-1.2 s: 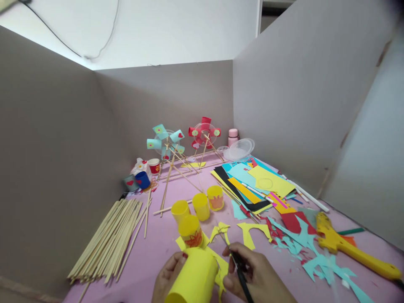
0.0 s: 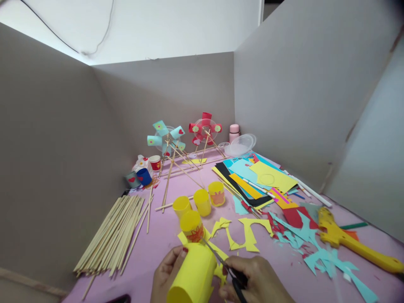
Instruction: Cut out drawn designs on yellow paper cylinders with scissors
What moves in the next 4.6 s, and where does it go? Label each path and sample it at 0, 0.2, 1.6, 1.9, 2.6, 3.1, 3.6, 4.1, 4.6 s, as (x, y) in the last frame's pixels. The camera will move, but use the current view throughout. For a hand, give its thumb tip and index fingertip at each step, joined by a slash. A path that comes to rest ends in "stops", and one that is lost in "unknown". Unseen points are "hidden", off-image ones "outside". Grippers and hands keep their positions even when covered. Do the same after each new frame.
yellow paper cylinder with green drawing: (193, 275) (195, 275) (216, 267) (213, 259) (206, 259) (209, 259) (209, 259) (211, 257) (207, 261)
black-handled scissors: (229, 271) (231, 270) (243, 255) (243, 251) (235, 261) (240, 258) (238, 258) (240, 257) (242, 261)
left hand: (191, 250)/(190, 253) (191, 252)/(188, 254) (188, 262)/(193, 237) unknown
right hand: (220, 297)/(227, 291) (217, 294)/(222, 287) (231, 283)/(224, 239) (229, 271)/(226, 235) (221, 285)/(227, 270) (226, 277)/(238, 272) (230, 276)/(225, 272) (230, 269)/(237, 272) (230, 275)/(244, 279)

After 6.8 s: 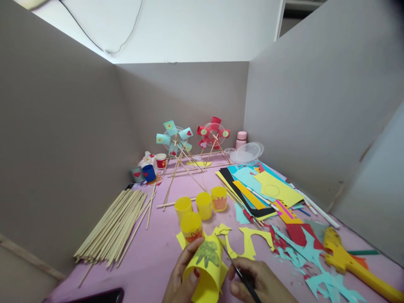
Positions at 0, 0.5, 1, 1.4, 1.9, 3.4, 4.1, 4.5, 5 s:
yellow paper cylinder with green drawing: (205, 268) (208, 270) (208, 271) (207, 271) (203, 274) (212, 279) (212, 283) (212, 280) (205, 273)
left hand: (194, 267)/(204, 242) (197, 269)/(206, 243) (197, 270)/(206, 244) (197, 267)/(206, 244) (194, 267)/(204, 243) (206, 282)/(208, 243) (208, 289)/(207, 242) (207, 286)/(208, 242) (194, 270)/(197, 235)
right hand: (228, 286)/(231, 289) (227, 288)/(228, 284) (227, 288)/(232, 286) (227, 289)/(244, 288) (227, 292)/(234, 284) (237, 289)/(245, 288) (236, 294)/(233, 280) (234, 289)/(239, 286) (231, 287)/(230, 270)

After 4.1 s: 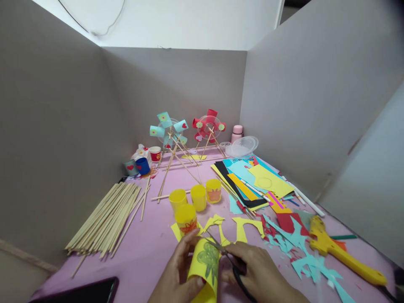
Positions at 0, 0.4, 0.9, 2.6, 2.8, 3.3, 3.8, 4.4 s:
yellow paper cylinder with green drawing: (204, 270) (204, 267) (197, 261) (198, 254) (198, 256) (197, 249) (214, 259) (194, 252)
black-handled scissors: (230, 259) (230, 258) (230, 255) (231, 253) (232, 255) (234, 247) (240, 252) (229, 256)
left hand: (199, 276)/(200, 233) (198, 273)/(201, 233) (186, 259)/(190, 226) (186, 249)/(197, 232) (189, 249)/(197, 230) (199, 252)/(200, 234) (202, 260)/(198, 229) (180, 250)/(186, 229)
right hand: (226, 279)/(224, 266) (225, 274)/(230, 272) (223, 272)/(222, 258) (221, 261)/(220, 251) (221, 261)/(222, 256) (220, 263)/(221, 242) (227, 288)/(222, 237) (216, 275)/(217, 258)

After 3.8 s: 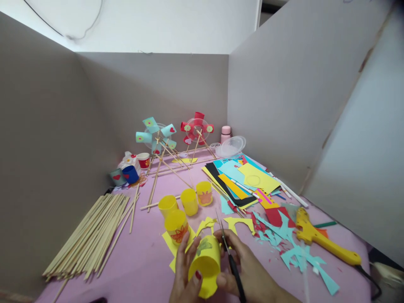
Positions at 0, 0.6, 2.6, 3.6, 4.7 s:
yellow paper cylinder with green drawing: (205, 265) (185, 260) (192, 263) (195, 266) (194, 268)
black-handled scissors: (229, 254) (221, 259) (221, 254) (223, 258) (226, 257)
left hand: (194, 267)/(190, 235) (170, 260)/(176, 237) (189, 272)/(181, 235) (189, 273)/(185, 236) (187, 268)/(186, 235)
right hand: (216, 294)/(213, 241) (209, 281)/(210, 263) (212, 273)/(215, 264) (216, 272)/(213, 256) (218, 270)/(221, 266)

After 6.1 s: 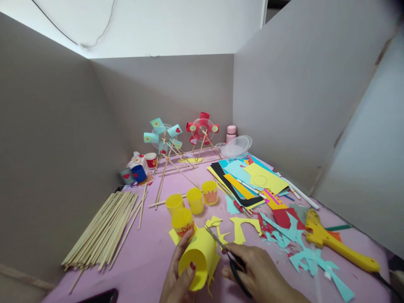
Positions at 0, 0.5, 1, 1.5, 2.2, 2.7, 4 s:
yellow paper cylinder with green drawing: (198, 258) (195, 259) (192, 255) (193, 254) (190, 250) (209, 260) (234, 255)
black-handled scissors: (230, 256) (230, 254) (229, 258) (231, 255) (233, 253) (234, 261) (252, 247)
left hand: (191, 257)/(188, 231) (189, 257)/(188, 230) (182, 254)/(189, 236) (185, 255)/(190, 235) (186, 254)/(188, 240) (200, 263)/(195, 236) (224, 281)/(239, 243)
right hand: (224, 267)/(227, 269) (224, 264)/(215, 262) (218, 276)/(219, 263) (222, 271)/(224, 267) (220, 265)/(219, 252) (222, 296)/(215, 236) (235, 268)/(234, 232)

